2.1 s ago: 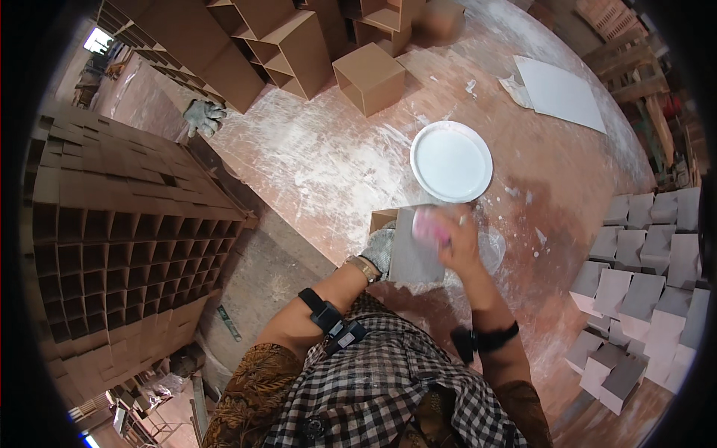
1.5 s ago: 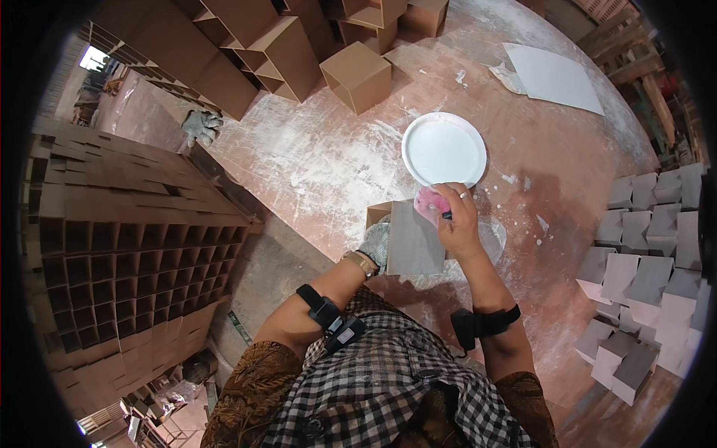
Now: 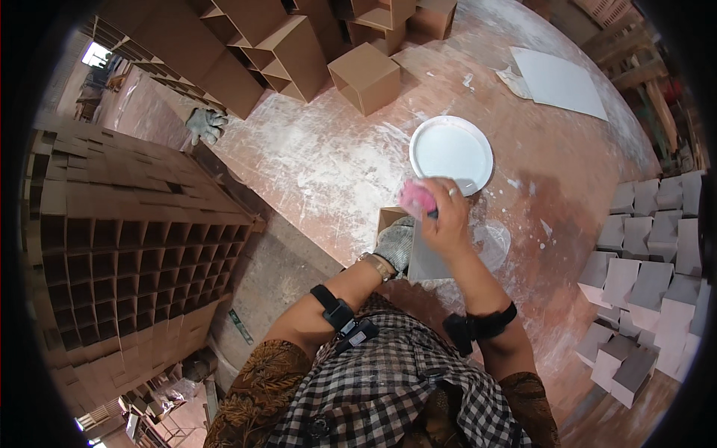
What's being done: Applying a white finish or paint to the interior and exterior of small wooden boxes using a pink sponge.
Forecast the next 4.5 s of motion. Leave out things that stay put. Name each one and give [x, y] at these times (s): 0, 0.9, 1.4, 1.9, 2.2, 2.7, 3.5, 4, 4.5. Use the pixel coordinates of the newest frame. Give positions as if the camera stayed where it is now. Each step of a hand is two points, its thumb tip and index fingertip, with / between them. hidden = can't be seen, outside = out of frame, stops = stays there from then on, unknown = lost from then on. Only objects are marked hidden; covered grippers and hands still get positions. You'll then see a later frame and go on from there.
small open wooden box, partly painted white: [414, 242] [407, 237] [408, 233] [405, 234] [410, 234] [412, 236] [404, 250] [402, 257] [401, 261]
pink sponge: [418, 198] [427, 251] [483, 286] [428, 218] [405, 279] [392, 277] [458, 255] [414, 294] [419, 262]
left hand: [425, 240]/[425, 230] [420, 245]/[423, 236] [403, 240]/[404, 229] [407, 239]/[410, 226] [410, 243]/[413, 230] [416, 242]/[420, 228] [405, 260]/[419, 244] [407, 273]/[414, 249] [406, 270]/[414, 249]
right hand: [425, 210]/[421, 183] [431, 259]/[432, 238] [485, 282]/[486, 266] [436, 226]/[437, 202] [422, 281]/[407, 259] [405, 279]/[393, 259] [458, 254]/[466, 232] [420, 294]/[416, 280] [425, 273]/[423, 253]

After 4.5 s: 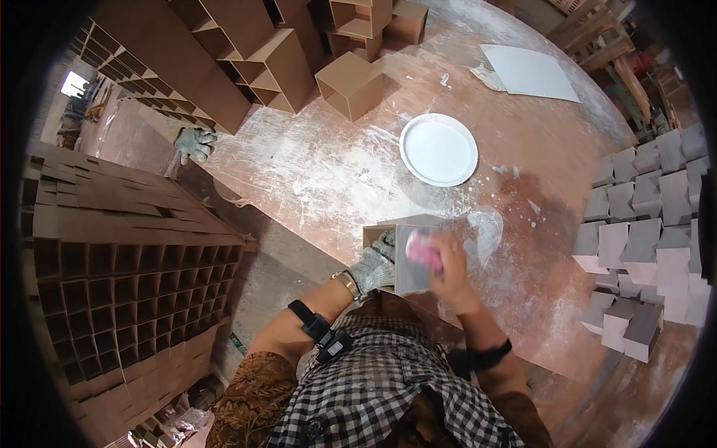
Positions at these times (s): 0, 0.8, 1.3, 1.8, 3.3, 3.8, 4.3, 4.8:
small open wooden box, partly painted white: [401, 258] [406, 250] [407, 249] [408, 245] [370, 249] [378, 254] [383, 239] [377, 264]
pink sponge: [422, 250] [422, 219] [411, 203] [417, 325] [457, 302] [458, 283] [438, 356] [485, 308]
left hand: [407, 266]/[412, 244] [416, 252]/[425, 241] [415, 260]/[421, 240] [411, 263]/[418, 239] [362, 271]/[371, 241] [381, 280]/[394, 251] [391, 270]/[401, 237] [361, 263]/[371, 249]
right hand: [429, 260]/[426, 240] [422, 233]/[425, 213] [411, 209]/[416, 190] [421, 326]/[425, 310] [469, 289]/[470, 275] [460, 275]/[473, 254] [439, 359]/[442, 342] [504, 295]/[501, 284]

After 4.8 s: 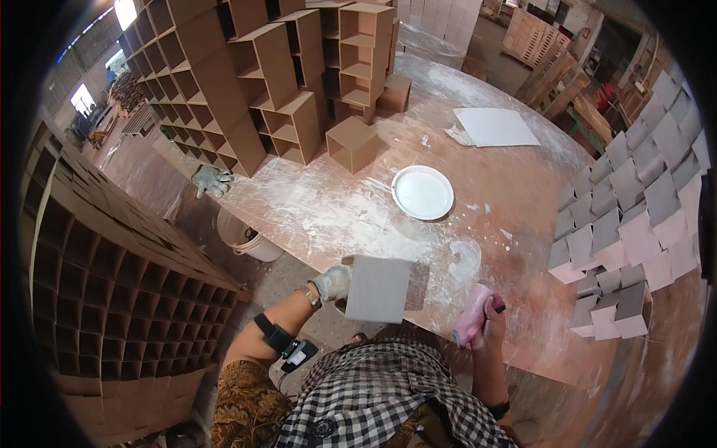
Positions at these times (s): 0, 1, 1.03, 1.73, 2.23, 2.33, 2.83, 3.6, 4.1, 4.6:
small open wooden box, partly painted white: [376, 289] [395, 278] [398, 279] [405, 277] [406, 281] [408, 285] [404, 283] stops
pink sponge: [475, 315] [462, 277] [464, 271] [440, 210] [441, 208] [447, 209] [462, 246] [440, 275] [433, 252] [425, 280]
left hand: [363, 288]/[370, 277] [391, 285]/[388, 271] [394, 283]/[390, 270] [409, 278]/[402, 268] [415, 283]/[409, 273] [418, 282]/[410, 272] [412, 288]/[407, 273] stops
right hand: [490, 299]/[486, 293] [465, 263]/[462, 259] [466, 256]/[463, 252] [435, 203]/[440, 199] [437, 198]/[443, 195] [443, 198]/[448, 194] [457, 246]/[459, 230] [444, 278]/[439, 261] [438, 263]/[432, 245] [439, 280]/[426, 264]

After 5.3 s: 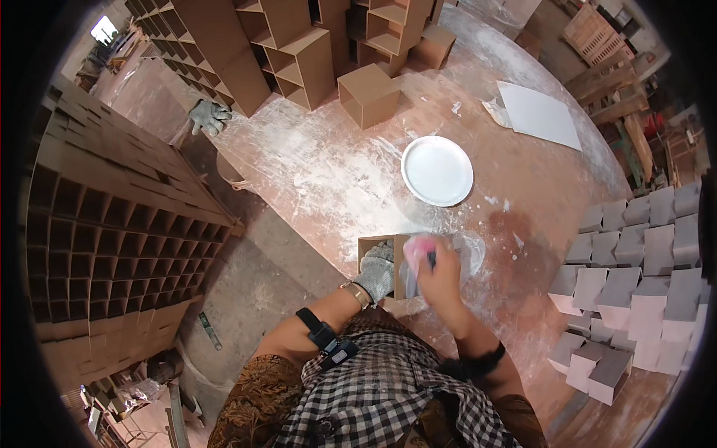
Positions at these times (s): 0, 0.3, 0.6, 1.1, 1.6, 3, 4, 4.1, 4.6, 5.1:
pink sponge: [419, 253] [420, 232] [415, 272] [410, 232] [404, 230] [418, 244] [404, 281] [404, 297] [395, 290] [402, 292]
left hand: [404, 262]/[400, 245] [405, 260]/[405, 247] [408, 261]/[408, 247] [409, 266]/[407, 253] [404, 265]/[407, 250] [391, 268]/[393, 256] [405, 269]/[409, 256] [398, 268]/[403, 257] [407, 264]/[413, 257] [406, 263]/[412, 256]
right hand: [422, 258]/[425, 242] [421, 237]/[426, 219] [427, 277]/[415, 257] [408, 245]/[408, 227] [405, 243]/[402, 219] [422, 250]/[422, 234] [406, 283]/[405, 264] [404, 302]/[401, 286] [402, 292]/[396, 276] [403, 294]/[402, 277]

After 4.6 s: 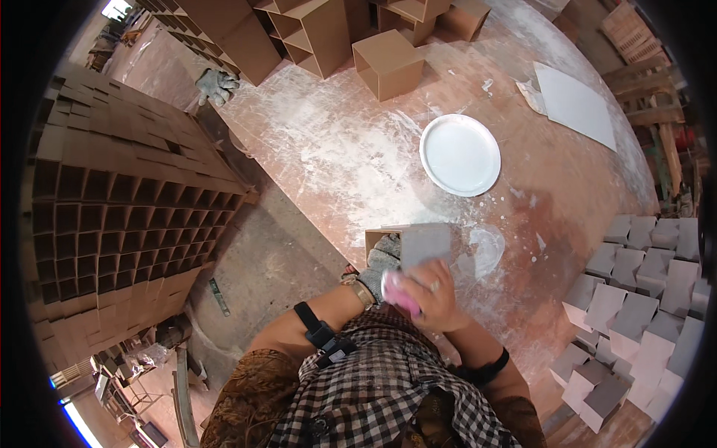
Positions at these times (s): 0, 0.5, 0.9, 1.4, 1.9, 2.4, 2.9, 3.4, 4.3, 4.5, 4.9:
small open wooden box, partly painted white: [408, 260] [411, 257] [408, 259] [411, 256] [411, 257] [414, 257] [425, 257] [422, 240] [388, 226] [387, 217] [410, 231]
pink sponge: [399, 292] [406, 296] [398, 317] [433, 229] [442, 242] [422, 273] [416, 332] [497, 312] [465, 288] [459, 292] [442, 283]
left hand: [418, 258]/[426, 250] [417, 257]/[425, 249] [419, 264]/[425, 251] [418, 257]/[415, 242] [421, 262]/[423, 245] [424, 261]/[432, 248] [436, 259]/[433, 236] [406, 255]/[410, 240] [383, 230]/[389, 217] [387, 228]/[391, 213] [409, 240]/[413, 219]
right hand: [406, 294]/[401, 279] [408, 297]/[408, 281] [406, 316]/[395, 305] [438, 236]/[436, 215] [447, 251]/[445, 230] [429, 276]/[420, 259] [423, 336]/[412, 326] [514, 306]/[515, 294] [483, 274]/[467, 262] [472, 274]/[462, 264] [441, 271]/[446, 259]

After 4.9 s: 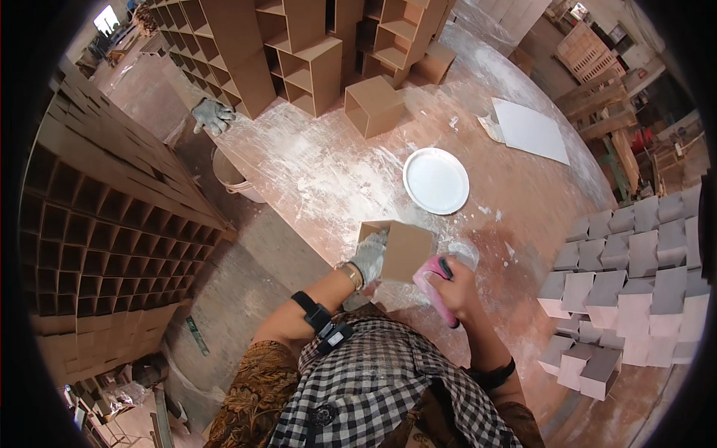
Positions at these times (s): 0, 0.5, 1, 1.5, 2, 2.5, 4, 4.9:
pink sponge: [434, 286] [435, 285] [440, 284] [437, 270] [435, 250] [439, 228] [415, 285] [450, 203]
left hand: [395, 258]/[397, 241] [404, 256]/[406, 239] [404, 256]/[403, 239] [405, 257]/[406, 242] [405, 257]/[404, 240] [407, 258]/[406, 242] stops
right hand: [432, 274]/[434, 265] [434, 266]/[438, 264] [437, 272]/[441, 270] [437, 254]/[444, 257] [436, 230]/[439, 230] [435, 217]/[438, 226] [416, 265]/[419, 260] [448, 194]/[456, 188]

